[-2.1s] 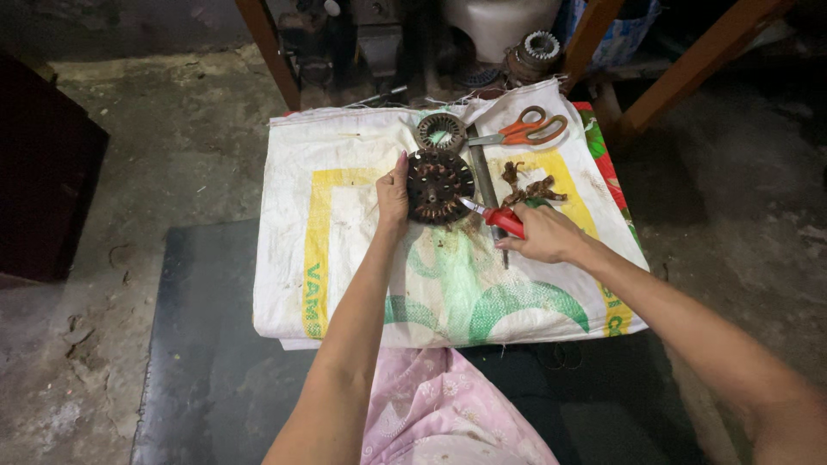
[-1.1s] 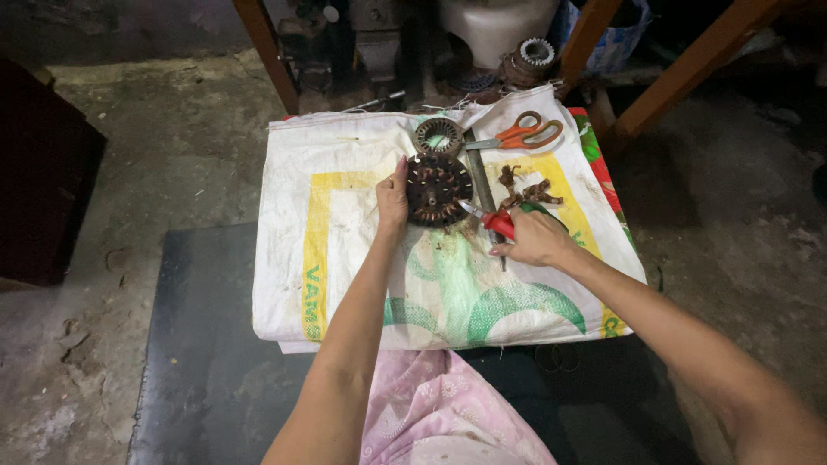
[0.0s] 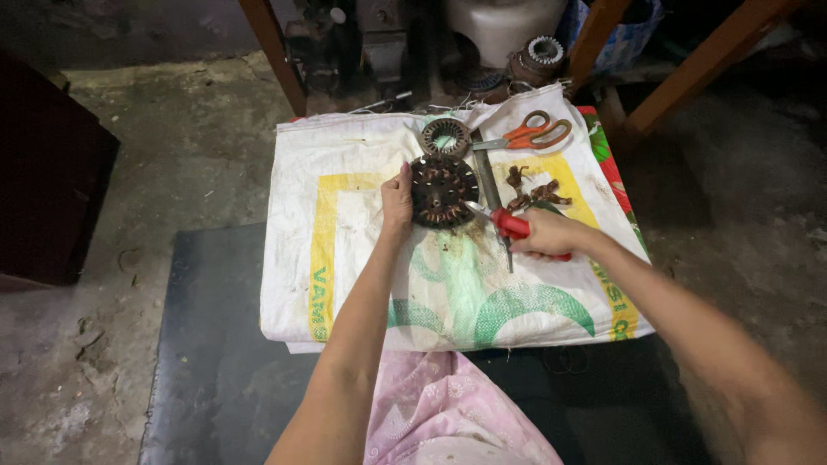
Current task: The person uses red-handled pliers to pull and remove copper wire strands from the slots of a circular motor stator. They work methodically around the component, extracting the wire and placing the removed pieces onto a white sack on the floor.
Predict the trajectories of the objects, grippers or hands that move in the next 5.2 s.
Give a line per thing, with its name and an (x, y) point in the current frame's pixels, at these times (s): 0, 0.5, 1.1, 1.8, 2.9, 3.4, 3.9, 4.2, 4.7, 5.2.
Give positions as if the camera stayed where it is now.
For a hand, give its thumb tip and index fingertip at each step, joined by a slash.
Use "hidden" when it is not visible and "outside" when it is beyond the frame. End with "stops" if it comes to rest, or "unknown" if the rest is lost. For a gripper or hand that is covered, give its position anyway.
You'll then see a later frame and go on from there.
right hand: (514, 253)/(521, 249) (533, 252)/(523, 240) (526, 258)/(520, 237) (521, 252)/(528, 247) (514, 250)/(523, 228) (534, 248)/(524, 243) (523, 253)/(514, 237) (527, 251)/(524, 229) (527, 255)/(522, 237) (524, 252)/(520, 238)

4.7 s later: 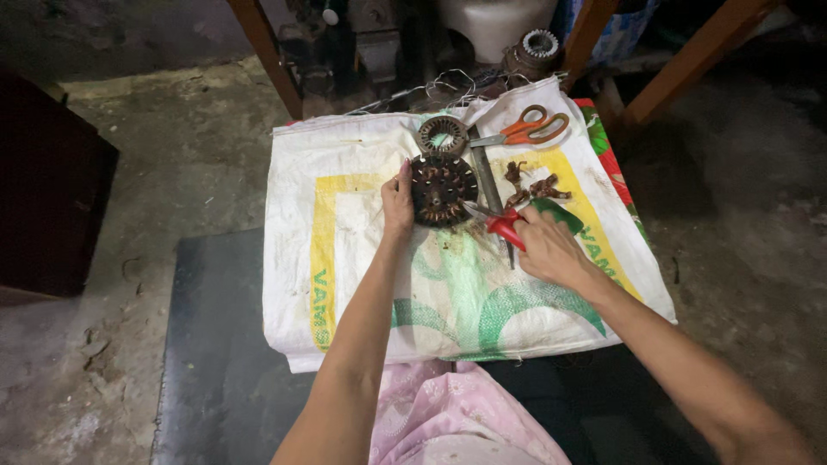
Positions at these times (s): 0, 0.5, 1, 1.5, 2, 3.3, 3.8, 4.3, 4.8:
right hand: (528, 251)/(523, 233) (526, 249)/(521, 235) (525, 245)/(519, 239) (488, 263)/(524, 237) (498, 242)/(529, 233) (498, 259)/(523, 240) (492, 255)/(522, 238) (512, 255)/(522, 248) (517, 257)/(524, 238)

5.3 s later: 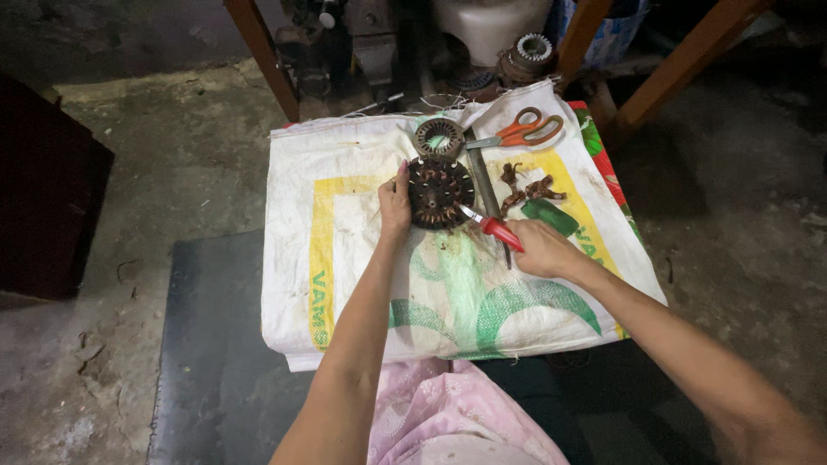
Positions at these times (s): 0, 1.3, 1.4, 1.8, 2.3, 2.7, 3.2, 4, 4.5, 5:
right hand: (520, 250)/(516, 240) (513, 256)/(520, 250) (517, 260)/(518, 254) (512, 257)/(517, 249) (489, 253)/(515, 227) (503, 241)/(512, 244) (506, 243)/(515, 249) (490, 254)/(518, 246) (485, 265)/(518, 252) (488, 271)/(523, 257)

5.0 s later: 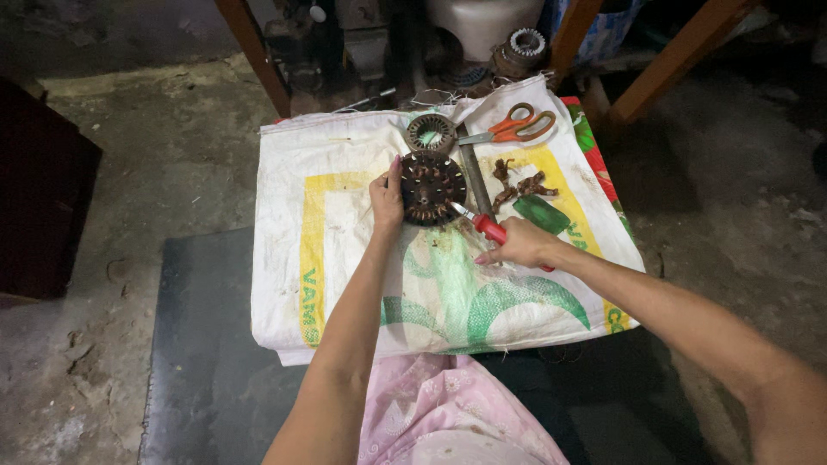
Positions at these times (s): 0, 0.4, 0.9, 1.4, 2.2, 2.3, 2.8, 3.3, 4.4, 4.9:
large round stator with copper windings: (432, 189) (433, 191) (432, 198) (432, 196) (420, 182) (422, 176) (430, 168) (423, 169) (424, 176) (425, 178)
left hand: (396, 161)/(412, 174) (395, 164)/(414, 177) (397, 167)/(413, 178) (398, 165)/(410, 176) (359, 175)/(409, 169) (365, 179)/(412, 170) (425, 214)/(423, 193) (420, 212)/(413, 182) (423, 216)/(418, 192) (424, 220)/(421, 193)
right hand: (479, 265)/(514, 251) (493, 245)/(502, 253) (490, 259)/(498, 261) (507, 267)/(500, 264) (495, 262)/(492, 257) (493, 261)/(491, 255) (489, 262)/(489, 254) (497, 265)/(493, 257) (510, 264)/(505, 251) (494, 263)/(479, 257)

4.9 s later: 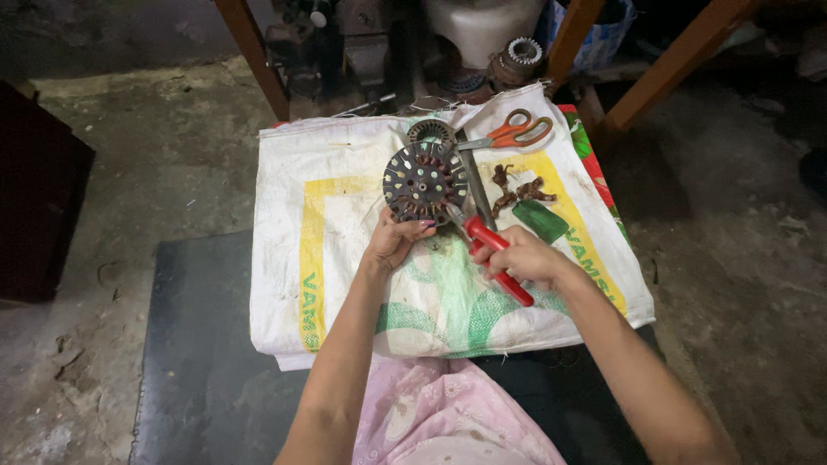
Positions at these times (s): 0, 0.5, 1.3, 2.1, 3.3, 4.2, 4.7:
red-handled pliers: (485, 240) (486, 239) (487, 239) (484, 238) (499, 212) stops
right hand: (493, 268)/(478, 262) (493, 260)/(483, 255) (493, 265)/(491, 264) (500, 252)/(495, 253) (516, 232)/(521, 212) stops

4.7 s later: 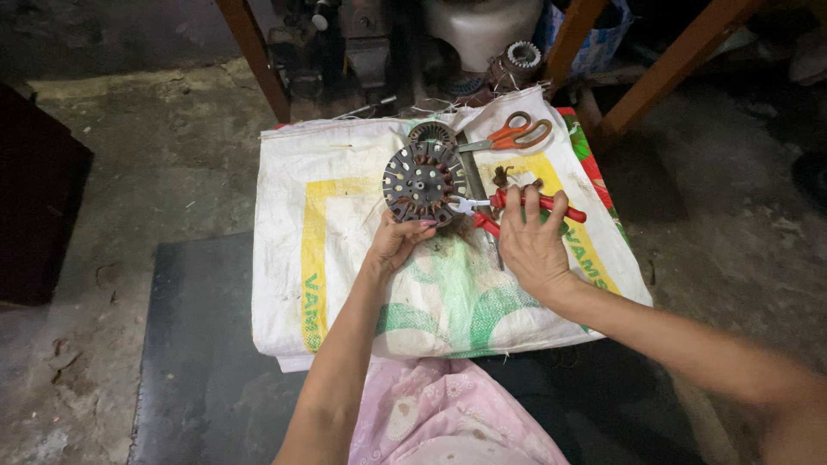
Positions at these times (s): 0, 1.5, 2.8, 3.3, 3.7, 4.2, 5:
red-handled pliers: (495, 212) (498, 221) (502, 233) (486, 244) (492, 240) (493, 242) (485, 236)
large round stator with copper windings: (424, 183) (428, 186) (429, 205) (427, 205) (428, 206) (428, 205) (429, 198)
left hand: (425, 223)/(424, 202) (427, 226)/(427, 204) (397, 185)/(409, 193) (397, 185)/(408, 188) (399, 184)/(406, 188) (397, 182)/(409, 184) (413, 164)/(404, 184)
right hand: (517, 232)/(521, 212) (520, 246)/(516, 231) (529, 261)/(523, 241) (507, 280)/(492, 272) (510, 272)/(493, 268) (509, 273)/(505, 262) (488, 259)/(502, 250)

